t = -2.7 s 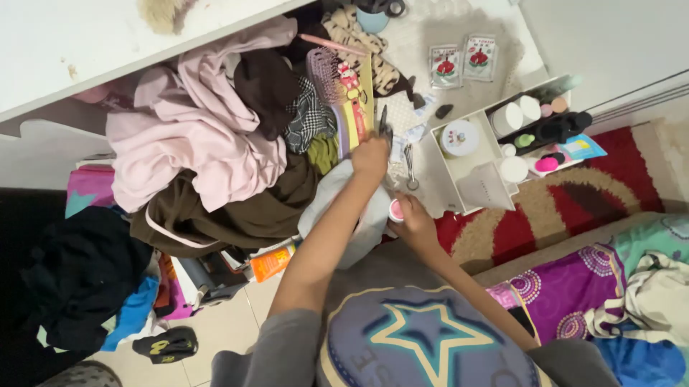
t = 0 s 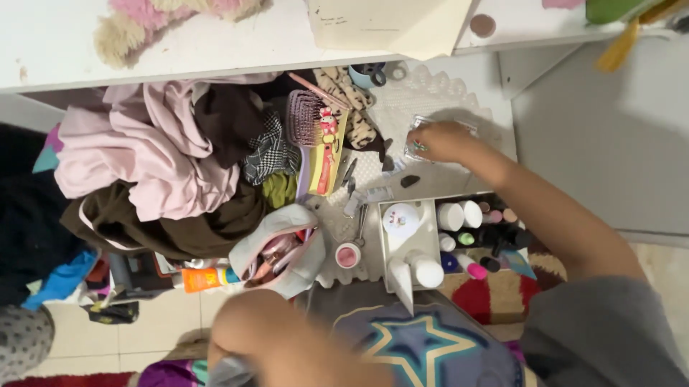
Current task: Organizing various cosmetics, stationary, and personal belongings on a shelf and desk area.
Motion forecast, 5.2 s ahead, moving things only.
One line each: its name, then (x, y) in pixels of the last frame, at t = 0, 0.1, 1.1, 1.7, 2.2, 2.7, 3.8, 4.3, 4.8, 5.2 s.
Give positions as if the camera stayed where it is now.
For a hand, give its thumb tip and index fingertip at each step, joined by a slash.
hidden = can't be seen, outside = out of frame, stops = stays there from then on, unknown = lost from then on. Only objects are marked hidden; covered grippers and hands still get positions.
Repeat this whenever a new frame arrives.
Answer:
white bottle with pink cap: (470, 267) (470, 267) (470, 267) (470, 267) (470, 267) (470, 267) (455, 309) (492, 327) (545, 322) (468, 311)
small dark stone-like piece: (409, 181) (409, 181) hidden (383, 155) (452, 204) (539, 266) (447, 282) hidden hidden hidden
left hand: outside (386, 229)/(407, 231) (383, 164)/(383, 164) (374, 132)/(401, 142) (473, 216)/(477, 204) (538, 276)/(532, 248) (452, 295)/(457, 277) (449, 314)/(451, 296) (455, 316)/(455, 295) (451, 331)/(446, 306)
right hand: (417, 148)/(410, 140) (415, 171)/(407, 157) (394, 159)/(392, 137) (383, 170)/(387, 147) (448, 256)/(457, 207) (544, 286)/(539, 262) (452, 318)/(460, 307) (500, 340)/(516, 336) (575, 338)/(579, 332) (465, 322)/(479, 314)

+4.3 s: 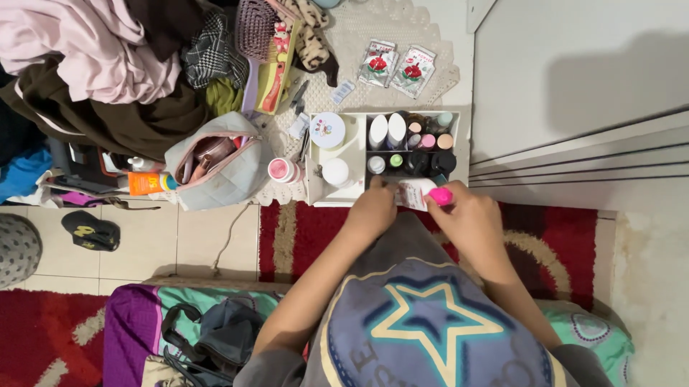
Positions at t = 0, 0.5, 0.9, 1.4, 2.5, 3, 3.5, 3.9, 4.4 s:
white bottle with pink cap: (422, 195) (472, 187) (405, 188) (396, 185) stops
white squeeze tube: (315, 185) (315, 185) (315, 185) (315, 185) (315, 185) (315, 185) (315, 185) (331, 192) (320, 180)
white round-capped bottle: (336, 172) (336, 172) (336, 172) (336, 172) (336, 172) (336, 172) (336, 172) (352, 180) (345, 168)
left hand: (393, 204)/(397, 188) (395, 199)/(398, 181) (388, 209)/(386, 188) (393, 212)/(397, 191) (362, 131)/(367, 114) (351, 116)/(358, 108) (307, 203)/(298, 159) (345, 196)/(333, 163) (316, 151)/(324, 146)
right hand: (425, 199)/(442, 198) (496, 193)/(502, 189) (400, 195)/(414, 189) (399, 197)/(407, 169) (439, 186)/(442, 162) (449, 185)/(452, 162) (367, 159)/(357, 148) (362, 160)/(364, 156) (354, 140)/(356, 129)

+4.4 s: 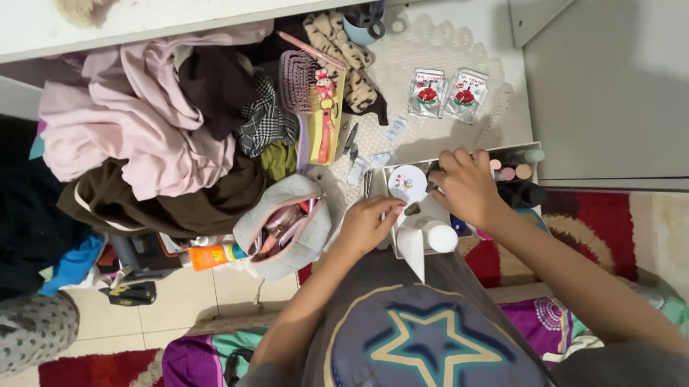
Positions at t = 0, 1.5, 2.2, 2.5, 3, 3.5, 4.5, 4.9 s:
round jar with cartoon lid: (407, 183) (410, 187) (411, 180) (412, 180) (421, 186) stops
left hand: (397, 211)/(401, 202) (427, 171)/(414, 162) (406, 205)/(408, 155) (407, 204)/(407, 155) (395, 206)/(388, 154) (402, 135)/(403, 127) (341, 168)/(340, 173) (364, 191)/(362, 188)
right hand: (435, 195)/(436, 183) (517, 201)/(526, 198) (435, 200)/(444, 183) (439, 194)/(443, 184) (451, 190)/(461, 178) (515, 198)/(527, 191) (528, 179)/(536, 173) (523, 175)/(528, 171)

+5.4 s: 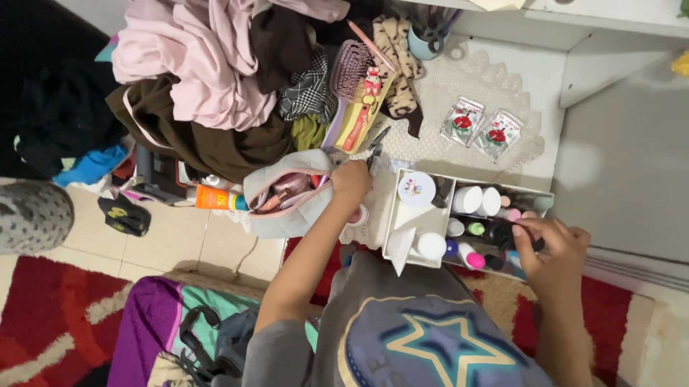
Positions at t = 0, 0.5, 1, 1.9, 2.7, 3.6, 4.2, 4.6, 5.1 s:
small white organizer drawer: hidden hidden (425, 278) (420, 294) (425, 286) (423, 270) stops
gray makeup pouch: (287, 195) (287, 195) (287, 195) (287, 195) (287, 195) (287, 195) (308, 185) (317, 179) (310, 185)
left hand: (363, 174)/(360, 173) (361, 168)/(360, 169) (389, 265)/(389, 260) (405, 292)/(408, 274) (367, 260)/(368, 249) (262, 185)/(266, 188) (263, 182)/(265, 182) (244, 176)/(246, 170) (303, 214)/(314, 202)
right hand: (514, 230)/(519, 225) (445, 280)/(441, 276) (439, 277)/(433, 281) (431, 310)/(438, 294) (444, 296)/(447, 280) (398, 272)/(389, 267) (267, 235)/(251, 222) (287, 208)/(273, 193) (336, 211)/(327, 190)

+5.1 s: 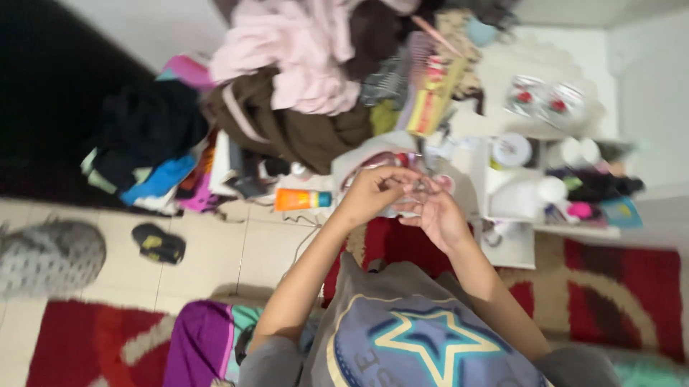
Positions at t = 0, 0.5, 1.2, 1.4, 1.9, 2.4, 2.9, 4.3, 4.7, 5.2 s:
pink bunny keychain with strap: (433, 86) (433, 86) (433, 86) (433, 86) (433, 86) (433, 86) (433, 86) (454, 79) (477, 92) (477, 89)
yellow notepad: (433, 99) (433, 99) (433, 99) (433, 99) (438, 92) (432, 84) (436, 101) (441, 102) (442, 106) (435, 109)
left hand: (408, 190)/(417, 179) (512, 258)/(517, 252) (460, 146)/(460, 142) (445, 144)/(443, 146) (454, 126)/(440, 125) (426, 89)/(427, 87) (428, 94)/(425, 97) (458, 65)/(456, 61) (456, 56)/(451, 67) (466, 69)/(458, 54)
right hand: (430, 189)/(414, 172) (524, 249)/(517, 238) (531, 268)/(520, 256) (542, 267)/(529, 251) (568, 235)/(559, 214) (560, 182)/(556, 160) (569, 195)/(570, 174) (460, 64)/(456, 63) (466, 55)/(464, 50) (479, 60)/(486, 51)

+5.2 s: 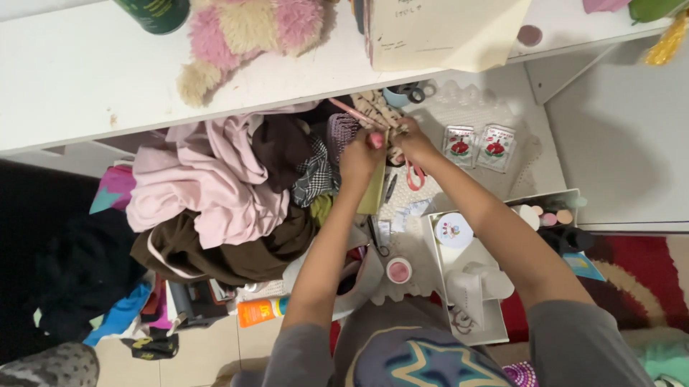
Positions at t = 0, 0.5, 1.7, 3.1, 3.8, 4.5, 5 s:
pink bunny keychain with strap: (401, 156) (413, 172) (520, 336) (469, 305) stops
small black scissors: (378, 238) (378, 238) (449, 346) (457, 373) (435, 337) hidden hidden
left hand: (380, 151)/(368, 136) (384, 196)/(376, 179) (439, 322)/(442, 320) (465, 341)/(470, 337) (448, 331)/(432, 320) (400, 206)/(400, 195) (398, 225)/(391, 215)
right hand: (391, 136)/(397, 122) (392, 170)/(397, 149) (528, 372)/(500, 336) (482, 339)/(484, 336) (487, 339)/(483, 330) (390, 211)/(388, 203) (407, 216)/(406, 202)

